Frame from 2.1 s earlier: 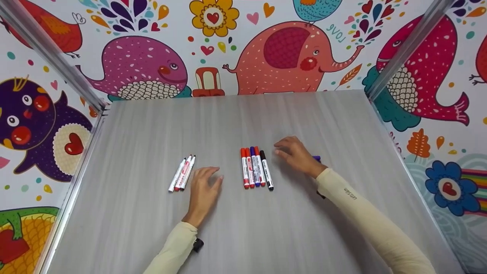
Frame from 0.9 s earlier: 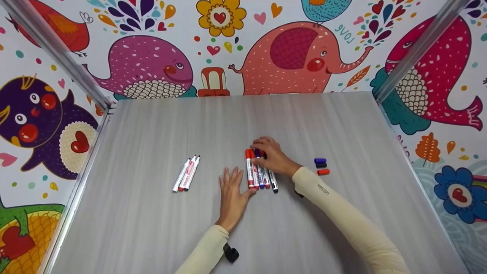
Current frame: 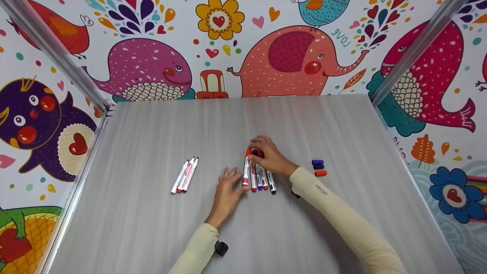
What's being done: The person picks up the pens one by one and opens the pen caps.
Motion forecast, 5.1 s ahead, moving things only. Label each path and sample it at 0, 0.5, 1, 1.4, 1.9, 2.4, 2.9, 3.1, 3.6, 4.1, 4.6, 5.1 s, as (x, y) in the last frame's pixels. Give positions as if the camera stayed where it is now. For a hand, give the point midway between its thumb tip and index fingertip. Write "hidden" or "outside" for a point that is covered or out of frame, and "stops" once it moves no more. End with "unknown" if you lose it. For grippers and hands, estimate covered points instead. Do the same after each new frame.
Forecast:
white marker with red end: (247, 169) (250, 167) (247, 165) (255, 169) (257, 173) (259, 176) (259, 174) (258, 172) (234, 164) (209, 162) (181, 166) (168, 171)
red marker cap: (249, 152) (259, 152) (266, 160) (274, 170) (276, 176) (277, 177) (275, 175) (276, 170) (294, 161) (301, 162) (310, 167) (316, 171)
left hand: (247, 183) (245, 179) (243, 173) (253, 172) (255, 176) (256, 179) (255, 177) (249, 177) (231, 171) (208, 170) (178, 175) (165, 180)
right hand: (248, 156) (260, 152) (266, 164) (269, 175) (270, 181) (269, 183) (268, 181) (272, 173) (286, 166) (296, 168) (307, 174) (313, 177)

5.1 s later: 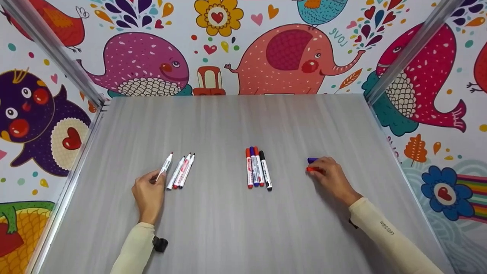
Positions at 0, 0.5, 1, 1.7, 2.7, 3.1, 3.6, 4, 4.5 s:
left hand: (161, 176) (166, 179) (167, 180) (167, 181) (174, 175) (188, 176) (209, 178) (230, 182) (244, 185)
right hand: (308, 175) (314, 172) (313, 169) (313, 169) (307, 165) (295, 163) (276, 161) (263, 159) (254, 155)

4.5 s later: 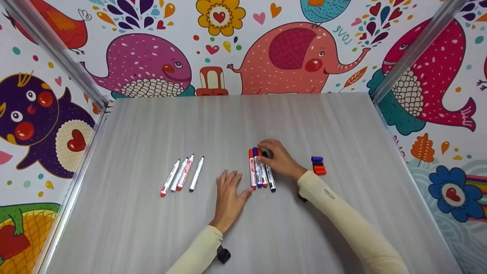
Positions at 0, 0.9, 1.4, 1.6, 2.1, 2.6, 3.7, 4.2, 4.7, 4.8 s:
white marker with red end and red label: (252, 169) (252, 169) (252, 168) (252, 167) (250, 163) (247, 165) (251, 185) (253, 188) stops
red marker cap: (251, 153) (251, 153) (251, 152) (252, 150) (259, 148) (265, 157) (271, 182) (269, 189) stops
left hand: (247, 186) (253, 185) (251, 185) (249, 184) (242, 179) (233, 177) (250, 192) stops
right hand: (257, 156) (250, 156) (251, 155) (252, 153) (259, 152) (266, 160) (264, 189) (263, 194) stops

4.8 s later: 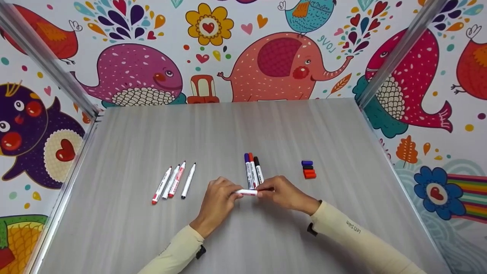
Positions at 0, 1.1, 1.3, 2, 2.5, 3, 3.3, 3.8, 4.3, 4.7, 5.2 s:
white marker with red end and red label: (247, 192) (244, 189) (243, 190) (213, 182) (192, 180) (179, 177) (179, 177) (180, 178) (182, 178) (182, 179) (180, 183)
red marker cap: (260, 193) hidden hidden (298, 165) (308, 173) (311, 175) (311, 174) (310, 174) (309, 174) (309, 173) hidden
left hand: (244, 195) (241, 197) (236, 199) (211, 192) (190, 189) (179, 187) (179, 186) (181, 185) (182, 187) (183, 186) (195, 184)
right hand: (255, 199) (255, 192) (260, 187) (293, 172) (304, 177) (308, 179) (309, 179) (307, 178) (304, 179) (305, 179) (299, 176)

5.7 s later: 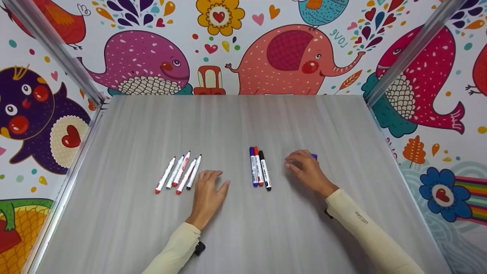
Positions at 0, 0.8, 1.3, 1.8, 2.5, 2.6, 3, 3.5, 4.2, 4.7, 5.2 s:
blue marker cap: (252, 151) (252, 151) (252, 151) (251, 151) (257, 146) (260, 145) (267, 153) (269, 167) (272, 175) stops
left hand: (225, 181) (247, 183) (251, 182) (253, 182) (249, 178) (248, 177) (242, 175) (242, 177) (249, 175) (251, 176) (252, 179)
right hand: (285, 167) (259, 158) (252, 155) (249, 155) (258, 148) (260, 147) (269, 153) (271, 168) (270, 178) (268, 179) (267, 182)

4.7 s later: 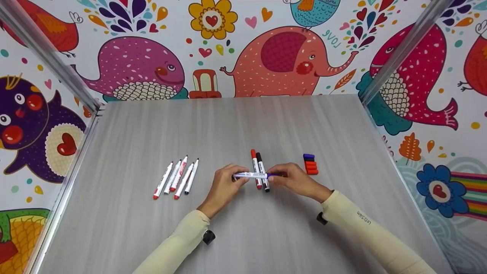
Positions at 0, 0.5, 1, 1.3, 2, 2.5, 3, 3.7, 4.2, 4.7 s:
white marker with blue end: (252, 175) (253, 178) (254, 178) (254, 175) (253, 175) (229, 168) (214, 166) (170, 168) (156, 176) (160, 178)
blue marker cap: (270, 175) (270, 178) (271, 176) (269, 174) (267, 172) (295, 154) (298, 164) (309, 175) stops
left hand: (249, 178) (250, 182) (250, 182) (250, 180) (248, 181) (225, 177) (211, 174) (165, 177) (153, 183) (156, 186)
right hand: (266, 181) (265, 184) (265, 183) (265, 180) (266, 177) (292, 159) (295, 170) (306, 181) (309, 184) (311, 182)

